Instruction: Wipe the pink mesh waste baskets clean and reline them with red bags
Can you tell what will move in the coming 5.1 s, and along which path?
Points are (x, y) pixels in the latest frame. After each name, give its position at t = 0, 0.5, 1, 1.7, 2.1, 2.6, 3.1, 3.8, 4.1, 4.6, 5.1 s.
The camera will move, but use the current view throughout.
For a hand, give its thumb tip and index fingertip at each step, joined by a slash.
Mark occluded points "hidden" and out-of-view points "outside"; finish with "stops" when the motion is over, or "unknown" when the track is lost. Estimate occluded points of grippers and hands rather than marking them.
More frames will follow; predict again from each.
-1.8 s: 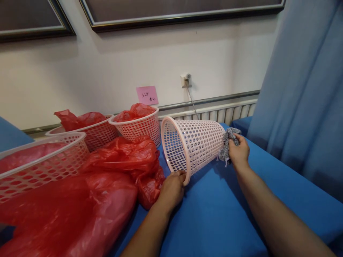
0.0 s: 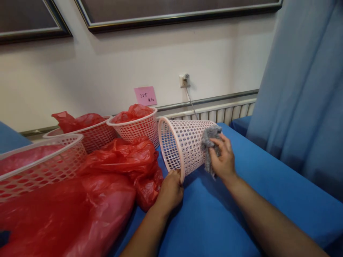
gray speckled cleaning cloth: (211, 141) (222, 141) (190, 155) (211, 141) (205, 142) (197, 146) (227, 141) (202, 144) (224, 142) (208, 141) (199, 145)
right hand: (213, 149)/(211, 141) (223, 141)/(222, 136) (197, 175)/(189, 168) (217, 145)/(216, 139) (210, 153)/(206, 146) (203, 163)/(199, 155) (228, 139)/(229, 135) (208, 157)/(203, 152) (226, 139)/(226, 137) (211, 151)/(208, 145) (205, 162)/(200, 156)

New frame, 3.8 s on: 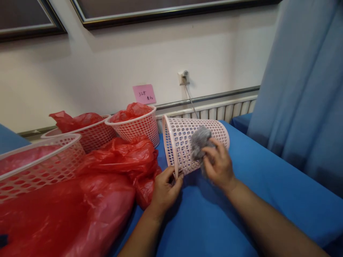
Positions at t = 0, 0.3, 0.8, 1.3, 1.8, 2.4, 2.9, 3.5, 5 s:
gray speckled cleaning cloth: (201, 143) (224, 140) (208, 140) (198, 144) (222, 138) (216, 136) (188, 151) (225, 139) (222, 138)
left hand: (182, 176)/(181, 178) (183, 178)/(184, 179) (179, 182)/(184, 179) (182, 182)/(188, 180) (181, 183)/(188, 181) (180, 185)/(186, 182) (185, 176)/(185, 173) (180, 183)/(184, 182) (185, 188)/(189, 183)
right hand: (208, 157)/(203, 151) (226, 138)/(226, 135) (211, 150)/(208, 144) (204, 162)/(199, 155) (221, 137)/(226, 129) (214, 142)/(214, 133) (195, 171)/(185, 163) (225, 138)/(226, 132) (223, 140)/(223, 133)

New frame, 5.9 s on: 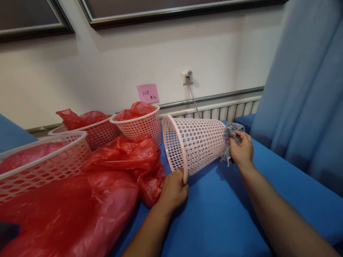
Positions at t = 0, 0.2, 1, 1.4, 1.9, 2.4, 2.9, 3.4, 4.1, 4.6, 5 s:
gray speckled cleaning cloth: (230, 138) (215, 136) (203, 145) (209, 140) (199, 149) (231, 139) (201, 146) (210, 142) (231, 139) (208, 141) (214, 140)
right hand: (230, 137)/(231, 132) (217, 147)/(215, 138) (210, 160)/(204, 152) (216, 152)/(211, 145) (204, 167)/(198, 159) (230, 138)/(231, 135) (208, 161)/(203, 154) (214, 157)/(210, 149) (230, 138)/(232, 134) (214, 154)/(211, 147) (216, 149)/(215, 142)

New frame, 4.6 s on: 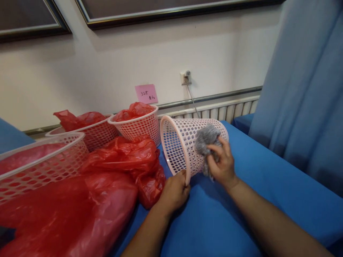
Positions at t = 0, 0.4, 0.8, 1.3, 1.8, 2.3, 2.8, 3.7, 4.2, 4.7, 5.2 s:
gray speckled cleaning cloth: (206, 141) (213, 140) (217, 139) (194, 157) (228, 140) (203, 144) (200, 146) (190, 157) (215, 140) (233, 136) (193, 153)
left hand: (186, 187)/(193, 183) (187, 188)/(196, 179) (185, 186)/(196, 177) (193, 185)/(194, 178) (186, 180)/(187, 185) (184, 186)/(193, 179) (183, 184)/(191, 178) (188, 177)/(188, 180) (192, 182)/(196, 176) (186, 181)/(194, 174) (189, 175)/(188, 170)
right hand: (213, 154)/(210, 147) (215, 150)/(214, 142) (220, 146)/(219, 139) (202, 177)/(195, 170) (227, 139)/(228, 135) (210, 156)/(206, 149) (205, 160)/(201, 153) (199, 174)/(191, 169) (215, 149)/(214, 142) (230, 138)/(231, 133) (200, 173)/(191, 169)

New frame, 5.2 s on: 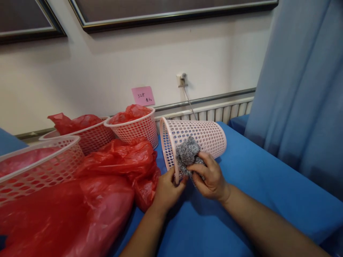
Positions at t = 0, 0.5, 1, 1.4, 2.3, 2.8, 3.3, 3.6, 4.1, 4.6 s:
gray speckled cleaning cloth: (188, 155) (224, 141) (210, 140) (205, 142) (208, 140) (231, 136) (193, 156) (230, 135) (193, 149) (201, 146)
left hand: (185, 177)/(185, 172) (186, 184)/(187, 184) (179, 183)/(184, 180) (179, 182)/(185, 179) (186, 181)/(190, 179) (185, 180)/(190, 177) (188, 185)/(192, 184) (189, 184)/(194, 177) (189, 183)/(189, 183) (193, 186)/(191, 191)
right hand: (195, 175)/(186, 171) (223, 140)/(224, 136) (213, 148)/(211, 142) (208, 153)/(205, 146) (210, 150)/(208, 142) (231, 138)/(232, 133) (198, 169)/(190, 162) (231, 135)/(234, 130) (196, 171)/(192, 154) (197, 158)/(199, 144)

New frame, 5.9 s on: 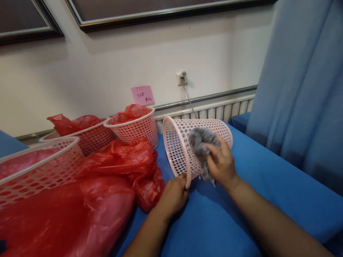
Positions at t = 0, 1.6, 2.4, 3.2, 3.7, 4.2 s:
gray speckled cleaning cloth: (203, 145) (204, 145) (194, 156) (195, 152) (193, 155) (226, 138)
left hand: (186, 190)/(195, 186) (188, 182)/(192, 178) (192, 181)/(192, 186) unknown
right hand: (211, 153)/(205, 144) (212, 151)/(208, 142) (203, 171)/(193, 162) (204, 163)/(197, 154) (202, 168)/(193, 160) (225, 139)/(225, 134)

